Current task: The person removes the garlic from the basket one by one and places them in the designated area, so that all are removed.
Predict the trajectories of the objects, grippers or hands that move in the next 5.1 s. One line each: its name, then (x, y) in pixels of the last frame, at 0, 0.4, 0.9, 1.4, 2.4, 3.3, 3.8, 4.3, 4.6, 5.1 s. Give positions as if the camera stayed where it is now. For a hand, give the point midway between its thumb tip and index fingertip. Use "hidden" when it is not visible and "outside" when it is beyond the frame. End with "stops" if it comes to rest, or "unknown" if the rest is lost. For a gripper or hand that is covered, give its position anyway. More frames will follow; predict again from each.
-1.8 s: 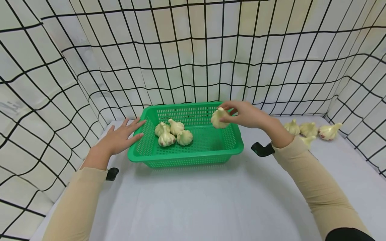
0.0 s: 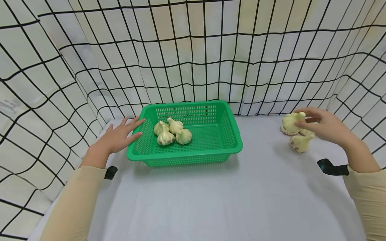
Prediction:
white garlic bulb: (293, 123) (309, 125) (323, 126) (329, 131) (320, 142) stops
right hand: (285, 119) (302, 120) (318, 120) (326, 126) (316, 137) (315, 138) (317, 138) (328, 136) (332, 130) (324, 120)

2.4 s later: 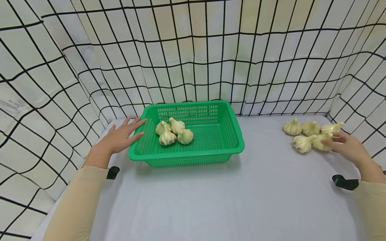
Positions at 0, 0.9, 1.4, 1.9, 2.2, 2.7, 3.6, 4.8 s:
right hand: (319, 137) (318, 138) (320, 138) (331, 137) (335, 130) (328, 120) (284, 108) (224, 101)

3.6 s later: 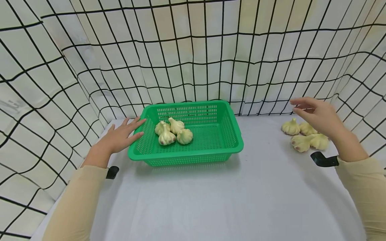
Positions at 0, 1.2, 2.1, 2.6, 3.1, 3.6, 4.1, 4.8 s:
right hand: (283, 107) (223, 100) (189, 106) (181, 121) (179, 128) (178, 134) stops

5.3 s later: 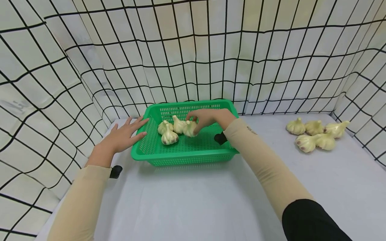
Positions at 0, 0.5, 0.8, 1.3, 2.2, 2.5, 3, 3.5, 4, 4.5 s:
white garlic bulb: (191, 129) (193, 121) (197, 118) (202, 112) (226, 115) (239, 117) (262, 119) (284, 122) (302, 124) (334, 121)
right hand: (183, 128) (185, 120) (187, 117) (194, 111) (218, 115) (230, 117) (254, 119) (275, 121) (294, 122) (325, 118)

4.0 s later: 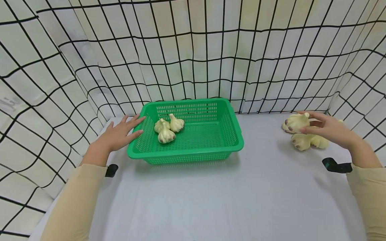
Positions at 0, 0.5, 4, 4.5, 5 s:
white garlic bulb: (298, 123) (329, 120) hidden (340, 143) (340, 143)
right hand: (290, 121) (319, 117) unknown

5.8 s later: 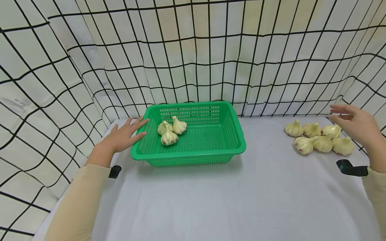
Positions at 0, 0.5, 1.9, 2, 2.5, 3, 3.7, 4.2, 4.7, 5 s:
right hand: (323, 111) (296, 102) (213, 92) (208, 93) (193, 96) (185, 103) (175, 116) (172, 124) (173, 129) (174, 129)

